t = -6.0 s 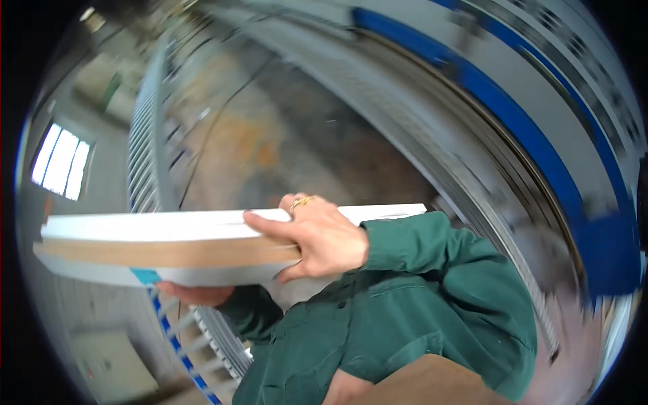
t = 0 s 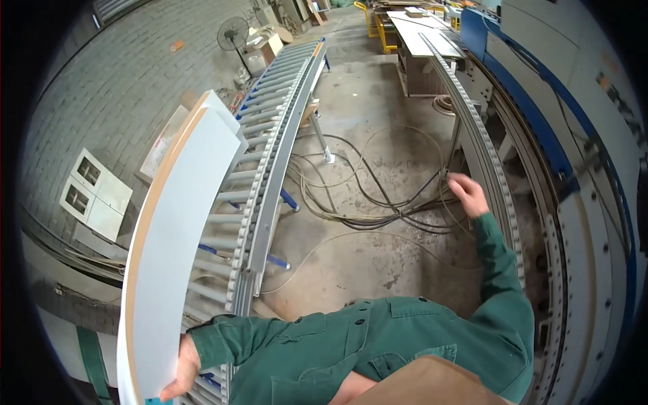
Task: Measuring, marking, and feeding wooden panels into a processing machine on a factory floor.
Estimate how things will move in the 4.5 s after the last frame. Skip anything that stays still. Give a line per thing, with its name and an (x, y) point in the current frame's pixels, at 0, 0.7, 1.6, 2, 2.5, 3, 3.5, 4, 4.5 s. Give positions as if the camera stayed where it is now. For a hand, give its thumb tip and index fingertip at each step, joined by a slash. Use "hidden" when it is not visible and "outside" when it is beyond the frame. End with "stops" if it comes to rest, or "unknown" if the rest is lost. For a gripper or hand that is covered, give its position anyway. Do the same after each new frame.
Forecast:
stack of long white panels: (170, 238) (272, 76) (396, 23) (410, 50) (410, 61) (406, 59) (399, 57) stops
long white panel with blue label: hidden hidden (390, 6) (405, 26) (410, 35) (408, 34) (406, 31) (421, 24) (447, 33)
left hand: (154, 381)/(135, 367) (263, 43)/(253, 38) (379, 5)/(386, 7) (402, 22)/(409, 27) (409, 31)/(412, 38) (407, 32)/(415, 36) (399, 28)/(409, 25) (415, 21)/(423, 18) (438, 29)/(445, 28)
right hand: (449, 186)/(448, 179) (310, 39)/(296, 20) (374, 13)/(383, 12) (394, 23)/(399, 26) (404, 30)/(407, 35) (405, 32)/(403, 35) (406, 36)/(404, 38) (422, 30)/(421, 31) (450, 39)/(450, 41)

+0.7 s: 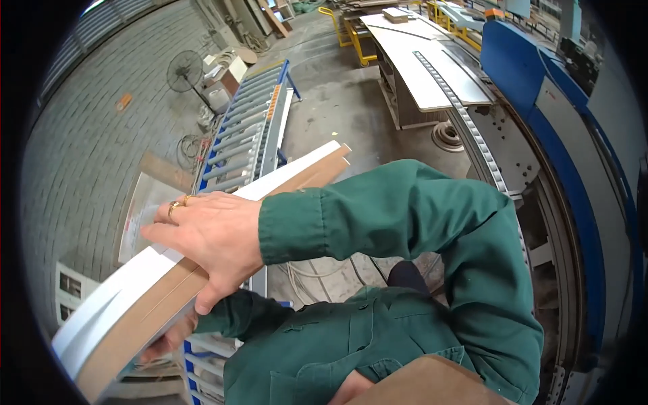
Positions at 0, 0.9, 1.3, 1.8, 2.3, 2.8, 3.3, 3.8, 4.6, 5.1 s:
stack of long white panels: (197, 258) (388, 40) (409, 78) (408, 92) (402, 87) (393, 85) stops
long white panel with blue label: hidden (381, 18) (403, 46) (409, 57) (404, 54) (402, 50) (422, 38) (455, 47) (464, 54) (468, 56)
left hand: (140, 350)/(115, 321) (364, 19)/(375, 20) (399, 40)/(408, 46) (408, 51)/(411, 61) (403, 51)/(414, 56) (390, 44)/(404, 40) (412, 33)/(423, 29) (442, 42)/(452, 40) (441, 43)/(441, 40) (445, 43)/(443, 40)
right hand: (215, 299)/(156, 223) (357, 31)/(371, 29) (385, 40)/(393, 45) (399, 48)/(403, 55) (400, 51)/(398, 54) (404, 59)/(401, 62) (426, 49)/(425, 51) (462, 58)/(461, 60) (464, 61)/(475, 68) (470, 64)/(481, 73)

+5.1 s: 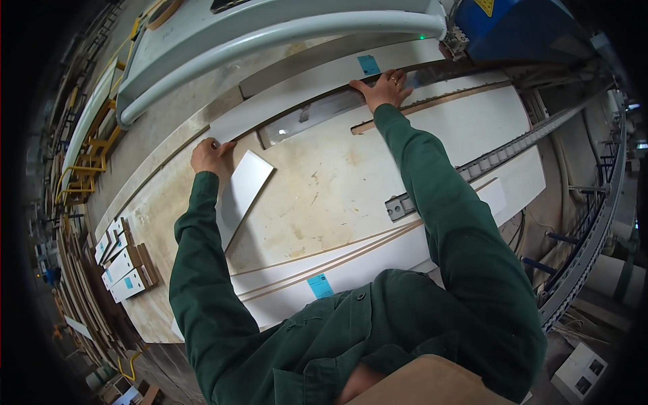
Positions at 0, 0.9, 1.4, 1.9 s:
long white panel with blue label: (324, 80) (380, 62) (401, 54) (425, 50)
left hand: (231, 143)/(216, 150) (284, 112)/(263, 119) (322, 95)/(302, 99) (366, 76)/(347, 78)
right hand: (351, 82)/(397, 67) (405, 64)/(440, 57) (433, 58)/(461, 50) (457, 57)/(481, 56)

